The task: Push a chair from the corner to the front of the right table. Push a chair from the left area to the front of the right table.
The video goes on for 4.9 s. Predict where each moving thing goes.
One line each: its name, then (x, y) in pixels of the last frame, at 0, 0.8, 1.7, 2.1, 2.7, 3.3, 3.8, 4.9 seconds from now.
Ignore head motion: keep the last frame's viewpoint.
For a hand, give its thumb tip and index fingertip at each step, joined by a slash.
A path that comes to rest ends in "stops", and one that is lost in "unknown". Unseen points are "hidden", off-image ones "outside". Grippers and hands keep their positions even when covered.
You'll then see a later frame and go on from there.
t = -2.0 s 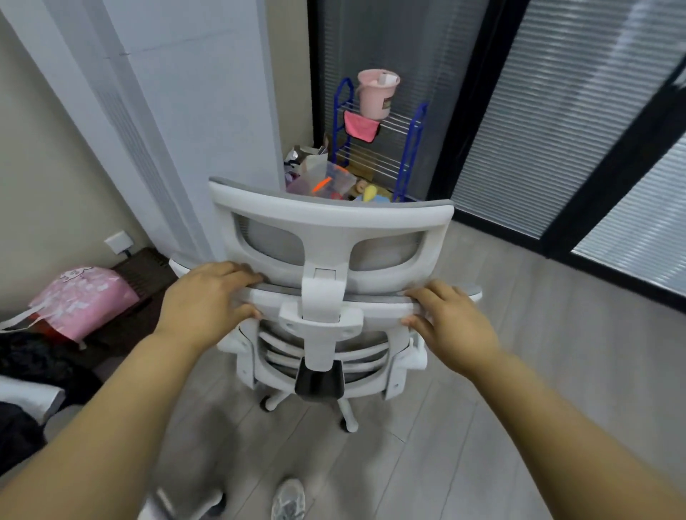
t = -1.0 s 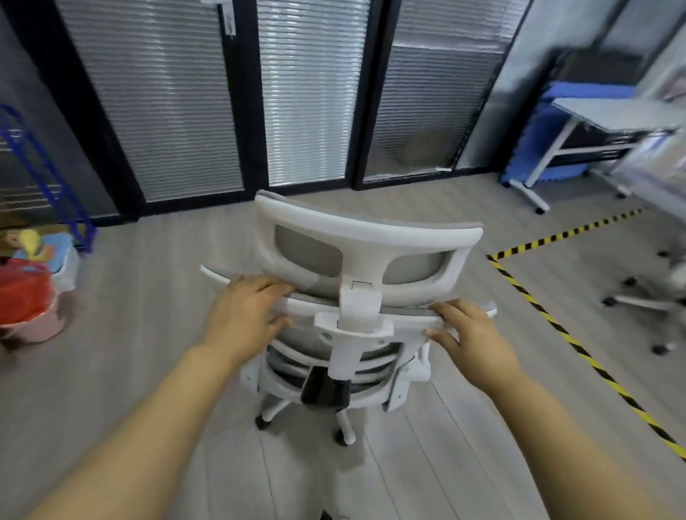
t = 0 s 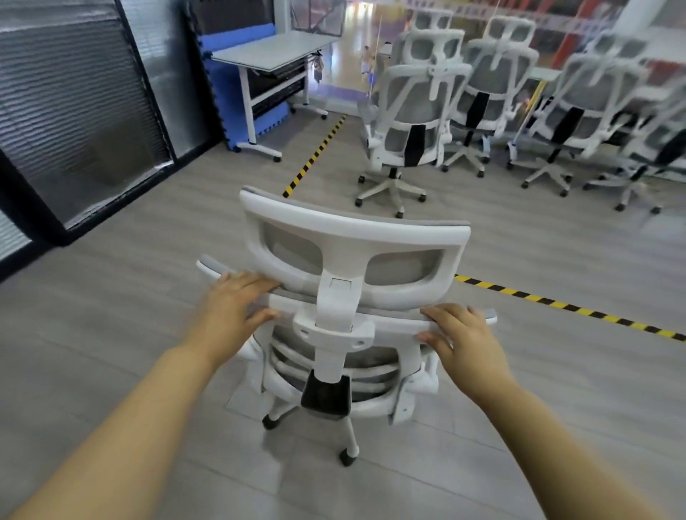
white office chair with gray mesh: (338, 335) (461, 192) (522, 128) (526, 112) (525, 89) (524, 79) (519, 76) (545, 79)
left hand: (283, 312)/(278, 290) (427, 187)/(430, 174) (500, 126)/(503, 119) (507, 111)/(510, 105) (506, 93)/(508, 89) (501, 85)/(502, 80) (498, 83)/(499, 74) (466, 118)/(453, 120)
right hand: (421, 333)/(424, 314) (518, 225)/(525, 217) (562, 155)/(567, 152) (563, 131)/(568, 130) (553, 105)/(557, 105) (546, 95)/(548, 95) (540, 90)/(543, 90) (491, 105)/(485, 105)

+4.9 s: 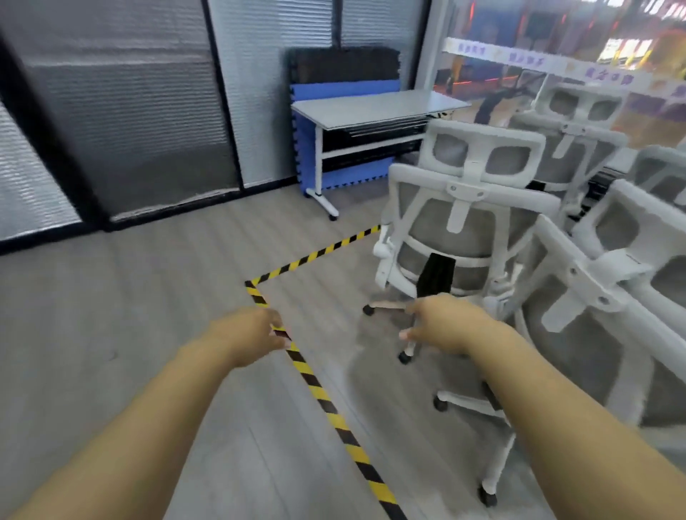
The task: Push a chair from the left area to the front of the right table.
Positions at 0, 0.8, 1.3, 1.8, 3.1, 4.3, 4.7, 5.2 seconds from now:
left hand: (292, 338)/(283, 324) outside unknown
right hand: (397, 332)/(407, 317) outside unknown

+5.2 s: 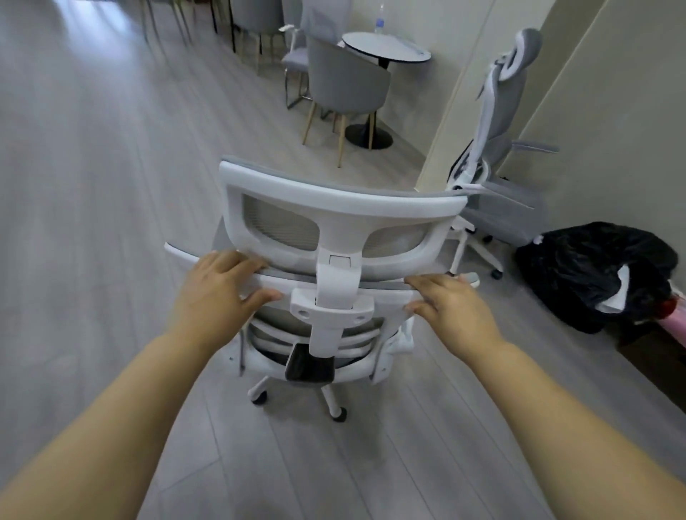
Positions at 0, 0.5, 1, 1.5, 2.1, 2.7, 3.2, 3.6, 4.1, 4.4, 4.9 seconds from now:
white office chair with gray mesh: (327, 306) (132, 285) outside outside outside outside outside outside outside stops
left hand: (284, 285)/(265, 270) (42, 276)/(17, 257) outside outside outside outside unknown
right hand: (408, 302)/(408, 277) (204, 248)/(212, 230) outside outside outside outside outside outside outside outside outside

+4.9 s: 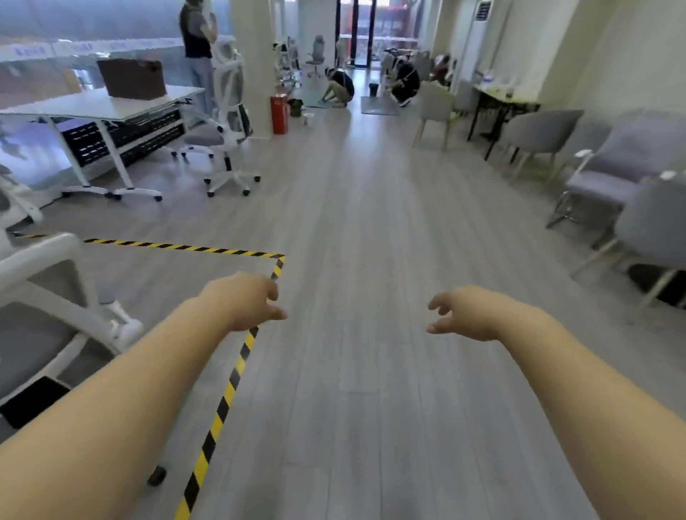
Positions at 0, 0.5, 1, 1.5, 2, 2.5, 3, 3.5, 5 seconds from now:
left hand: (290, 309)/(275, 294) outside/(651, 373) outside outside outside outside outside outside outside
right hand: (423, 327)/(427, 304) outside outside outside outside outside outside outside outside

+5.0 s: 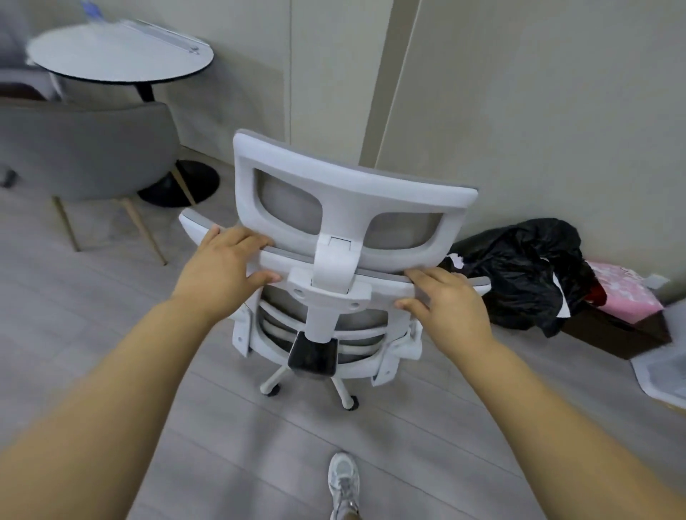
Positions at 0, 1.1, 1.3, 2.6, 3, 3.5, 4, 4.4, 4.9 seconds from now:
white office chair with gray mesh: (327, 295) outside outside hidden hidden hidden hidden hidden hidden
left hand: (281, 272)/(271, 238) outside outside unknown
right hand: (396, 303)/(409, 277) outside outside unknown

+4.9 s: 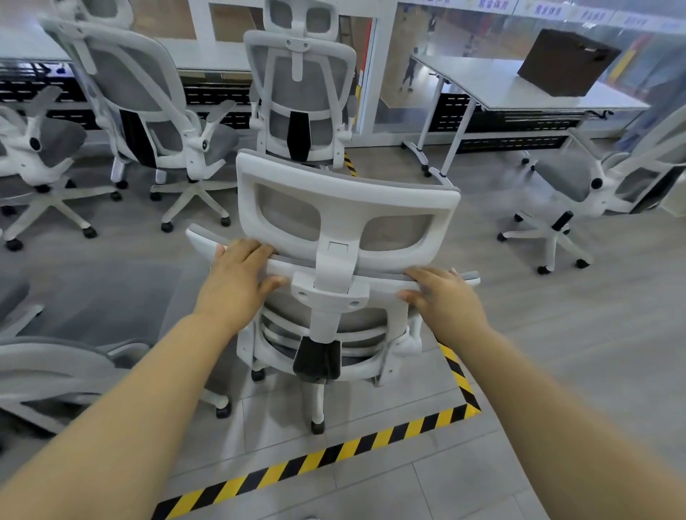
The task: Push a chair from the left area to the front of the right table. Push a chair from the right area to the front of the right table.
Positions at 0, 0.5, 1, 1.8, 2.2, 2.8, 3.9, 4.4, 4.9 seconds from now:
white office chair with gray mesh: (327, 302) (316, 296) (303, 290) (303, 290) (303, 290) (303, 290) hidden hidden hidden
left hand: (283, 279)/(271, 254) (281, 284)/(270, 248) (415, 410)/(388, 411) (574, 242)/(557, 232) (535, 194)/(516, 191) (472, 140)/(456, 145) (347, 67)/(337, 72) (294, 46)/(288, 49) (275, 48)/(277, 42)
right hand: (401, 286)/(404, 268) (424, 281)/(423, 266) (596, 393)/(572, 357) (680, 261)/(666, 247) (619, 196)/(607, 187) (531, 124)/(517, 120) (382, 60)/(374, 59) (330, 38)/(327, 36) (325, 48)/(322, 42)

